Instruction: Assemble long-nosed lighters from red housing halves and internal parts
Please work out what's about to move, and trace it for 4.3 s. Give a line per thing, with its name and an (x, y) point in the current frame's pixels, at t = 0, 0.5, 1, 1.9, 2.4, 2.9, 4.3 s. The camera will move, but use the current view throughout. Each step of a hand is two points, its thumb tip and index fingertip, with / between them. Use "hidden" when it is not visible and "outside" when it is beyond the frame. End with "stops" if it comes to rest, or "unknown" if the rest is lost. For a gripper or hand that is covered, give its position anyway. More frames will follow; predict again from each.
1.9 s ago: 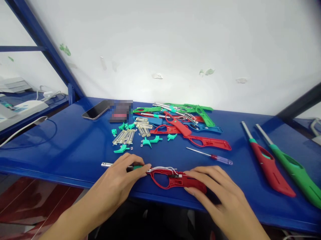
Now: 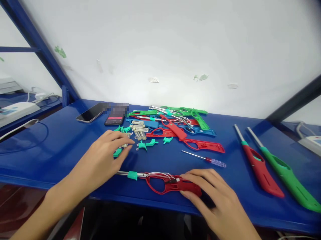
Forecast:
red lighter housing half: (173, 185) (172, 184) (169, 184) (172, 178) (171, 179) (174, 178) (177, 179)
metal nozzle tube with teal collar and wired igniter: (132, 175) (132, 175) (132, 175) (134, 166) stops
teal plastic trigger: (142, 146) (141, 146) (140, 142) (150, 159) (158, 164) (154, 164) (165, 171)
left hand: (132, 145)/(135, 144) (141, 145)/(143, 147) (135, 142)/(147, 139) (155, 156)/(151, 162) (153, 160)/(165, 161) (157, 163)/(157, 162) (165, 176)/(168, 171)
right hand: (184, 191)/(181, 177) (178, 184)/(177, 177) (171, 182)/(175, 183) (175, 171)/(176, 176) (175, 172)/(176, 176) (177, 170)/(177, 172) (180, 169)/(178, 172)

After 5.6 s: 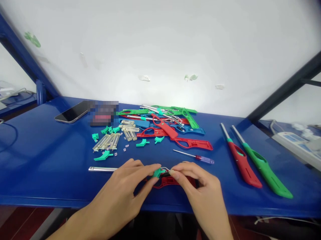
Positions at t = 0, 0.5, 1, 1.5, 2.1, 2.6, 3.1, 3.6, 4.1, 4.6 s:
red lighter housing half: (169, 181) (168, 182) (167, 182) (167, 182) (169, 177) (170, 174) stops
metal nozzle tube with teal collar and wired igniter: (125, 171) (125, 171) (125, 169) (126, 168) (128, 167) (130, 163) stops
left hand: (155, 176)/(163, 167) (158, 177)/(165, 168) (157, 176)/(163, 168) (154, 175)/(165, 172) (155, 177)/(160, 182) (155, 177)/(160, 184) (155, 178)/(161, 183) stops
right hand: (172, 170)/(171, 175) (170, 173)/(171, 176) (170, 175)/(171, 176) (169, 175)/(170, 176) (169, 177)/(172, 178) (170, 176)/(171, 178) stops

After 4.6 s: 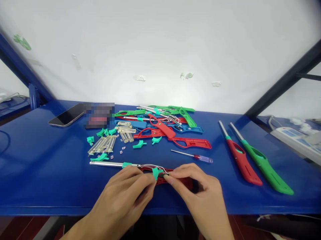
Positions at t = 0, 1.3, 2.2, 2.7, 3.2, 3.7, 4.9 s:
left hand: (153, 180)/(157, 184) (154, 178)/(161, 176) (152, 181)/(159, 185) (153, 180)/(156, 188) (153, 180)/(155, 188) (152, 180)/(156, 188) (154, 185)/(160, 188)
right hand: (168, 176)/(170, 180) (169, 176)/(170, 180) (169, 177)/(170, 181) (168, 178)/(170, 181) (169, 178)/(169, 181) (168, 175)/(165, 165) (167, 173)/(164, 175)

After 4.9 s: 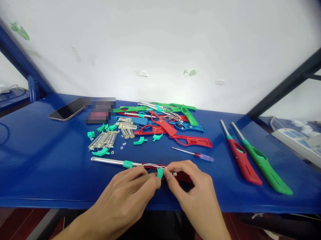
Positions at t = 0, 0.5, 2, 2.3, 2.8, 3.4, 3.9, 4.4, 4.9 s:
metal nozzle tube with teal collar and wired igniter: (128, 164) (129, 164) (128, 164) (129, 165) (128, 167) (125, 155) stops
teal plastic trigger: (160, 173) (160, 174) (162, 171) (164, 175) (161, 172) (148, 165) (155, 167) (154, 164) (153, 167)
left hand: (155, 181)/(160, 185) (156, 190)/(161, 187) (151, 181)/(163, 175) (154, 182)/(164, 170) (153, 183)/(162, 178) (144, 174)/(148, 169) (144, 175)/(152, 174) (141, 171)/(148, 169) (140, 173)/(158, 172)
right hand: (167, 169)/(164, 172) (167, 171)/(165, 177) (165, 172)/(163, 164) (167, 172)/(165, 165) (168, 170)/(167, 170) (166, 158)/(162, 157) (166, 163)/(162, 160) stops

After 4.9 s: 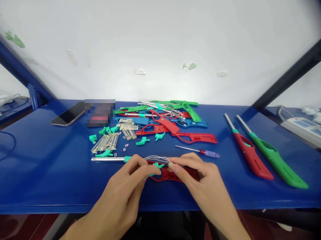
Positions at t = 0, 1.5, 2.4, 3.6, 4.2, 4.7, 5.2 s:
teal plastic trigger: (157, 167) (160, 170) (160, 173) stops
left hand: (144, 174)/(162, 172) (153, 169)/(157, 171) (146, 170)/(152, 171) (152, 172)/(155, 173) (147, 172)/(158, 176) (144, 172)/(158, 175) (144, 172)/(157, 173)
right hand: (171, 163)/(164, 160) (170, 166)/(164, 160) (168, 172)/(171, 174) (168, 188)/(176, 180) (168, 185)/(175, 180) (169, 181)/(175, 177) (171, 180)/(177, 176)

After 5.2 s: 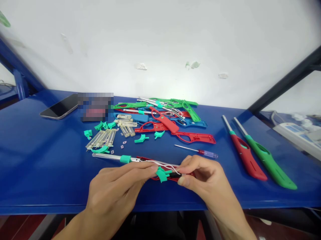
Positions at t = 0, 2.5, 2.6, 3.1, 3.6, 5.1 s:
red lighter housing half: (171, 171) (170, 170) (170, 170) (173, 173) (171, 172) (174, 183)
metal nozzle tube with teal collar and wired igniter: (125, 159) (125, 161) (128, 162) (129, 155) (130, 154) (129, 161)
teal plastic trigger: (162, 174) (164, 177) (165, 176) (163, 169) (161, 168) (164, 176)
left hand: (144, 171)/(158, 173) (147, 176)/(158, 175) (149, 172)/(160, 173) (147, 165)/(161, 163) (142, 160)/(161, 162) (152, 173)/(161, 173)
right hand: (172, 180)/(178, 175) (168, 185)/(180, 186) (171, 180)/(178, 182) (168, 173)/(171, 176) (171, 175)/(167, 178) (173, 183)/(162, 182)

